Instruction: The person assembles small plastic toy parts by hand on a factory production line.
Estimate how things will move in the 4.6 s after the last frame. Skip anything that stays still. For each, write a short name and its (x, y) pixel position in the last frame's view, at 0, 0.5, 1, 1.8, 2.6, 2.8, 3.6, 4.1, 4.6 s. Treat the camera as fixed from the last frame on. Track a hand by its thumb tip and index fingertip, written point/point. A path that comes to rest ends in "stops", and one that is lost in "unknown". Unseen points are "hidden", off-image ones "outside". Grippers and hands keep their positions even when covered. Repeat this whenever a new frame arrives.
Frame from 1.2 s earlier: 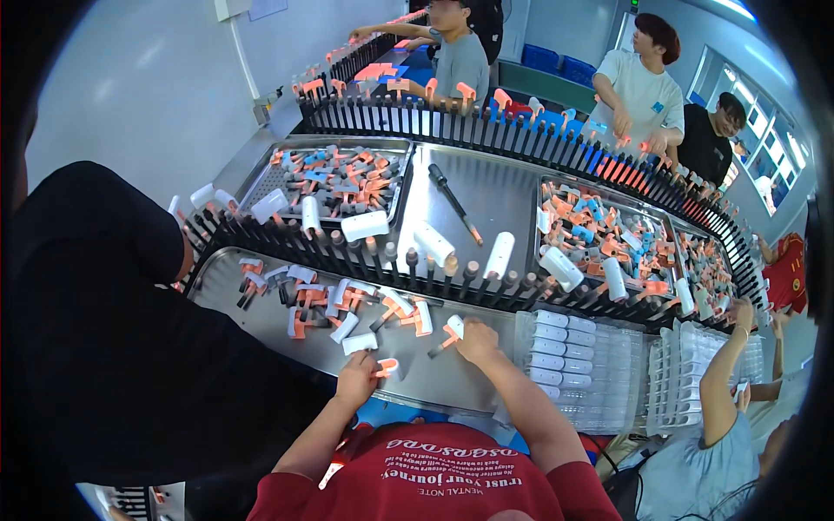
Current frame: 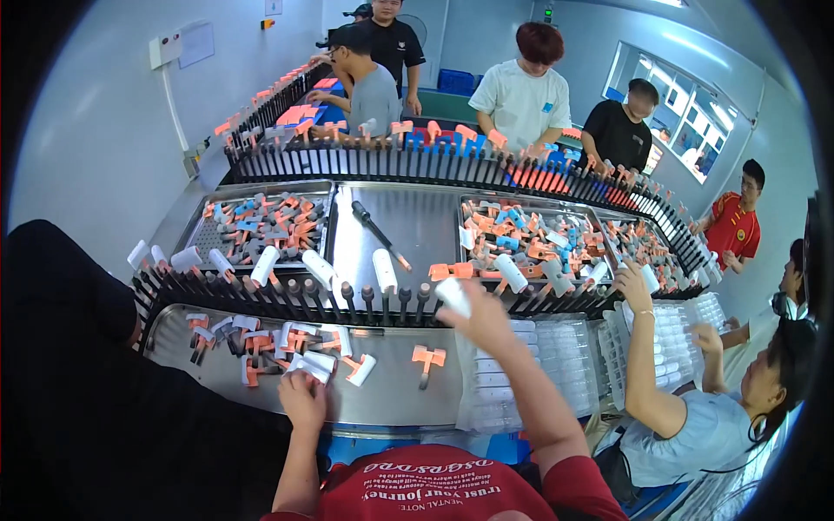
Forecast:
white plastic shell: (452, 297) (370, 267) hidden hidden hidden hidden hidden hidden hidden
white plastic shell: hidden hidden hidden (456, 350) (509, 348) (481, 324) (418, 253) (322, 239) (271, 241)
white plastic shell: hidden hidden hidden (273, 256) (241, 254) (219, 254) (341, 249) (288, 252) (269, 253)
left hand: (322, 387)/(306, 375) (433, 392)/(434, 371) (467, 391)/(468, 375) (464, 367)/(455, 346) (246, 257)/(232, 250) (224, 258)/(209, 254) (342, 264)/(338, 243) (295, 265)/(277, 243) (267, 266)/(260, 244)
right hand: (436, 320)/(453, 290) (374, 283)/(382, 251) (491, 354)/(488, 331) (525, 380)/(520, 353) (508, 359)/(510, 330) (483, 332)/(486, 306) (413, 266)/(425, 236) (324, 252)/(322, 231) (272, 255)/(271, 227)

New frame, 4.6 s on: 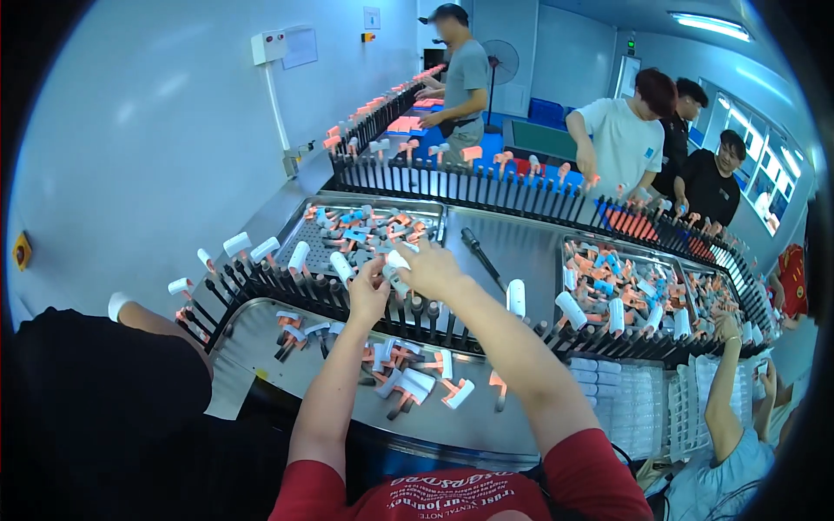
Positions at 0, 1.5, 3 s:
white plastic shell: (397, 260) (529, 271) hidden
left hand: (385, 284)/(379, 261) (470, 383)/(469, 370) (507, 395)/(495, 383)
right hand: (398, 276)/(397, 246) (531, 287)/(528, 261) (587, 406)/(602, 400)

